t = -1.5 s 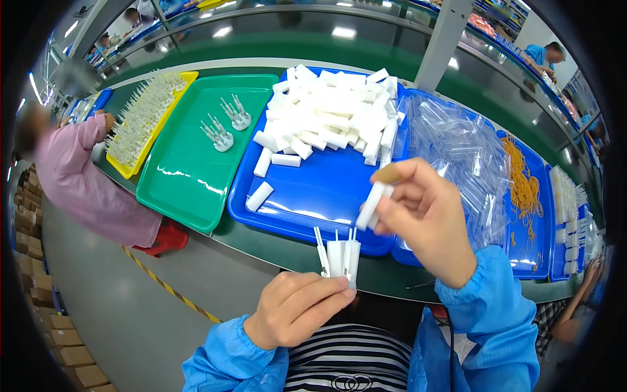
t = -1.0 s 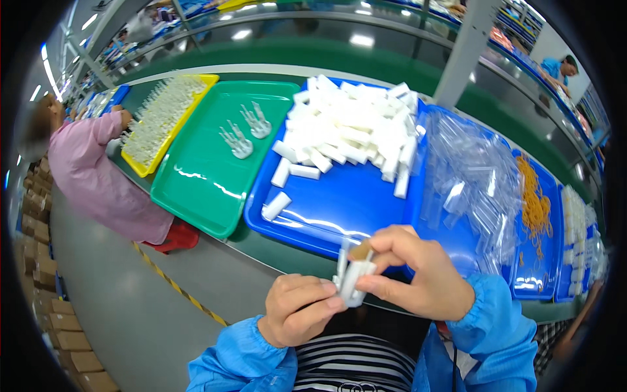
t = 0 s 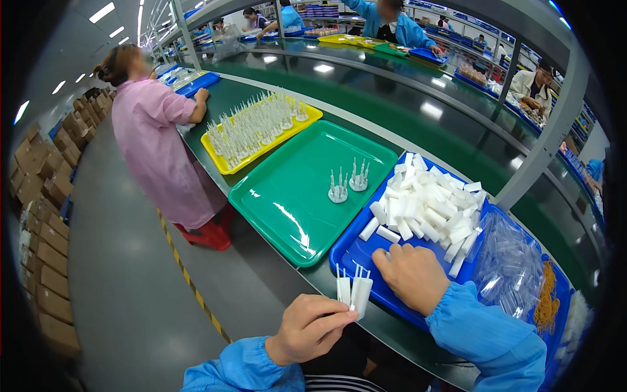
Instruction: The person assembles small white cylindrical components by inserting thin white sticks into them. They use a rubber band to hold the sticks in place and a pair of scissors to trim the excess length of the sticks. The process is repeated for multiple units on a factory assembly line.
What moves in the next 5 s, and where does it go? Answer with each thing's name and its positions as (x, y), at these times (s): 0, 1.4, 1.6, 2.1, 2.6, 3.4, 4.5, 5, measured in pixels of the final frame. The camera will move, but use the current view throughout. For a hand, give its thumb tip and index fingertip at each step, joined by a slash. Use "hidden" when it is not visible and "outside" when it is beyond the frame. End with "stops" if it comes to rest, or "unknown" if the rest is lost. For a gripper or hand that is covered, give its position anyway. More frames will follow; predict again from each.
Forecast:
white pronged plastic holder assembly: (354, 295) (395, 320) (393, 317) (357, 284) (356, 293) (393, 321) (433, 353) (427, 347)
white wedge-shaped tube: hidden (412, 308) (397, 318) hidden hidden hidden hidden hidden
white wedge-shaped tube: (369, 228) (369, 228) (369, 228) (369, 228) (380, 258) (398, 320) hidden hidden
left hand: (340, 318)/(354, 316) (371, 343)/(394, 338) (374, 336)/(385, 333) (349, 308)/(350, 301) (344, 318)/(359, 313) (369, 348)/(387, 341) (419, 362)/(432, 344) (417, 356)/(428, 339)
right hand: (391, 271)/(387, 259) (423, 299)/(423, 289) (405, 319)/(415, 303) (387, 251)/(379, 235) (403, 283)/(402, 277) (406, 327)/(409, 313) (432, 371)/(445, 359) (494, 355)/(509, 338)

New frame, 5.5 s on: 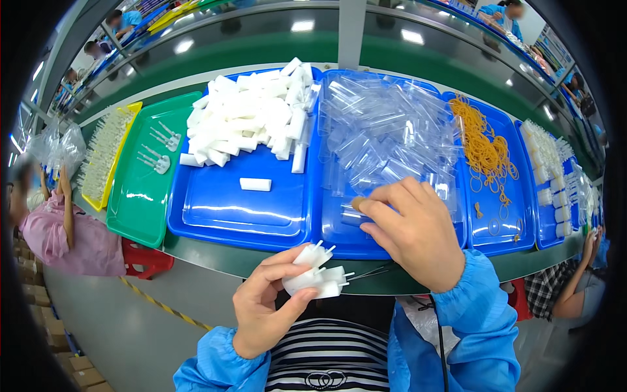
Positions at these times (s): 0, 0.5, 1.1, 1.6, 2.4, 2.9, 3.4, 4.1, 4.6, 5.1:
white pronged plastic holder assembly: (315, 274) (312, 266) (316, 264) (305, 269) (311, 269) (326, 274) (324, 278) (299, 259) (291, 258) (297, 263)
clear plastic sleeve: (355, 214) hidden hidden (351, 226) (351, 263) (338, 281) (337, 284) hidden hidden hidden
clear plastic sleeve: hidden hidden hidden hidden hidden hidden hidden hidden (331, 209) (322, 259)
left hand: (313, 290)/(308, 264) (311, 280)/(306, 257) (314, 272)/(311, 249) (306, 282)/(302, 262) (320, 288)/(317, 260) (316, 300)/(300, 286) (322, 307)/(308, 267) (298, 281)/(291, 254) (292, 277)/(286, 251) (296, 278)/(290, 257)
right hand: (375, 229)/(366, 208) (354, 224)/(346, 210) (367, 222)/(353, 188) (343, 243)/(358, 190) (345, 271)/(361, 244) (341, 286)/(348, 254) (341, 295)/(344, 260) (348, 211)/(333, 191) (332, 212)/(337, 169) (315, 268)/(317, 244)

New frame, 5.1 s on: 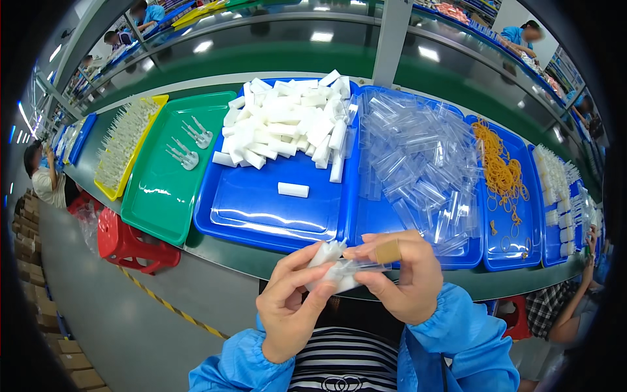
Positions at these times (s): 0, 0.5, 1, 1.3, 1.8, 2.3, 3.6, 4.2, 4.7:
white pronged plastic holder assembly: (333, 269) (333, 263) (354, 271) (360, 272) (341, 271) (354, 265) (368, 259) (362, 282) (352, 275)
clear plastic sleeve: (362, 266) (356, 262) (370, 273) (372, 280) hidden hidden hidden hidden hidden
clear plastic sleeve: hidden hidden hidden hidden hidden (403, 246) (385, 255) (372, 289) hidden
left hand: (331, 284)/(328, 263) (333, 279)/(331, 256) (337, 300)/(323, 279) (346, 304)/(332, 266) (322, 282)/(318, 255) (346, 284)/(339, 264) (349, 285)/(342, 259) (353, 303)/(356, 271) (342, 296)/(342, 265)
right hand: (354, 274)/(359, 250) (360, 266)/(373, 241) (374, 275)/(384, 241) (371, 295)/(378, 256) (413, 247)/(405, 233) (392, 257)/(415, 224) (387, 257)/(401, 231) (370, 301)/(379, 274) (407, 230)/(404, 211)

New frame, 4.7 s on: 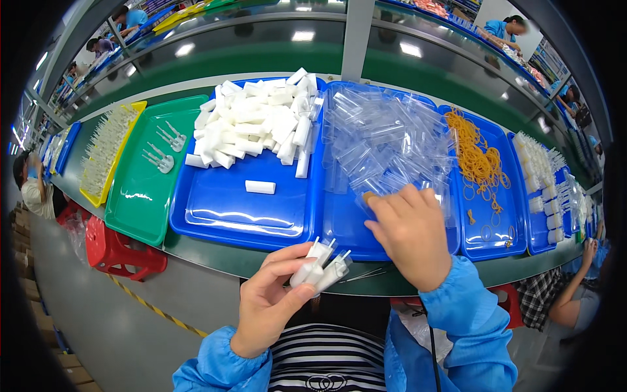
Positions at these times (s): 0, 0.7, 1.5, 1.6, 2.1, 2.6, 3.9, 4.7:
white pronged plastic holder assembly: (319, 269) (320, 261) (320, 264) (329, 263) (330, 270) (320, 270) (327, 266) (341, 260)
clear plastic sleeve: hidden (349, 251) (347, 264) (353, 261) (345, 280) hidden hidden hidden
left hand: (311, 290)/(309, 260) (316, 281)/(315, 253) (320, 284)/(314, 257) (316, 289)/(303, 256) (314, 296)/(302, 264) (303, 288)/(303, 265) (324, 281)/(320, 261) (321, 285)/(321, 260)
right hand: (377, 223)/(372, 203) (343, 261)/(349, 227) (344, 273)/(351, 248) (351, 268)/(365, 235) (342, 298)/(349, 259) (403, 248)/(396, 232) (349, 263)/(358, 240) (360, 254)/(369, 230)

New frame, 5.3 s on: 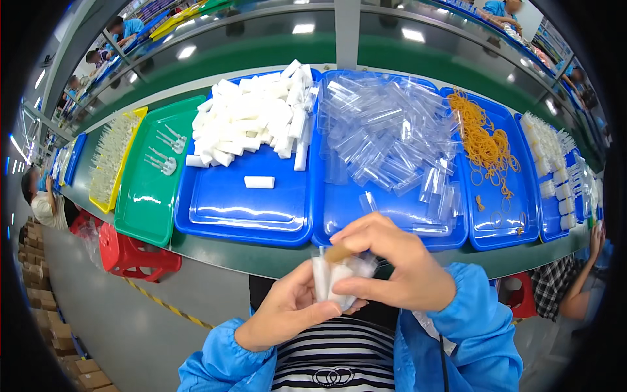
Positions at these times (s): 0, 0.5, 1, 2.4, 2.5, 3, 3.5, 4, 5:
white pronged plastic holder assembly: (339, 281) (342, 302) (361, 235) (354, 213) (357, 216) (351, 226) (398, 261) (382, 262) (344, 275)
orange rubber band: hidden hidden hidden (429, 210) (414, 212) (385, 219) (414, 204) (382, 242) (334, 292)
left hand: (338, 305)/(344, 258) (353, 314)/(365, 266) (398, 264)/(382, 244) (395, 227)/(380, 220) (399, 232)/(384, 223) (382, 247)/(365, 223) (404, 250)/(381, 147) (383, 268)/(357, 176) (371, 293)/(356, 267)
right hand: (343, 297)/(335, 247) (340, 321)/(338, 270) (491, 196)/(495, 193) (428, 224)/(423, 209) (430, 222)/(422, 202) (389, 249)/(385, 202) (406, 183)/(408, 126) (358, 272)/(352, 228) (416, 218)/(422, 207)

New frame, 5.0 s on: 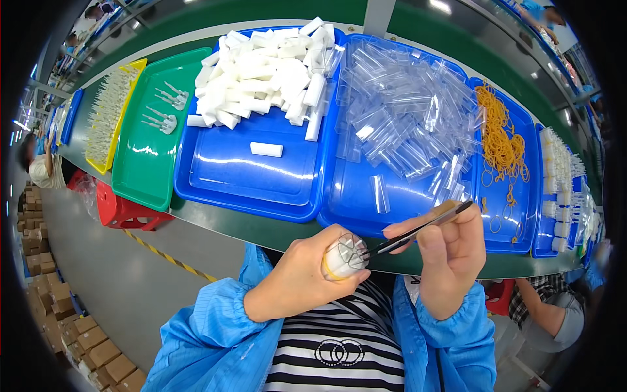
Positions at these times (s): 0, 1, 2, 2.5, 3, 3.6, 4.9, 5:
white pronged plastic holder assembly: (344, 257) (344, 251) (359, 267) (318, 237) (342, 263) (337, 252) (422, 239) (480, 214)
orange rubber band: (332, 272) (334, 265) (348, 263) (313, 251) (332, 277) (327, 264) (419, 248) (477, 219)
black metal tweezers: (417, 229) (420, 238) (380, 247) (367, 249) (440, 231) (440, 235) hidden hidden
left hand: (367, 278)/(357, 250) (367, 269)/(355, 246) (369, 277)/(375, 248) (338, 259)/(345, 225) (364, 288)/(364, 256) (352, 264)/(360, 246) (381, 267)/(408, 218) (380, 264)/(392, 193)
right hand: (427, 228)/(434, 213) (400, 246)/(406, 238) (347, 285)/(352, 238) (396, 263)/(388, 246) (434, 240)/(439, 224) (404, 251)/(419, 240) (412, 269)/(417, 215) (469, 232)/(482, 201)

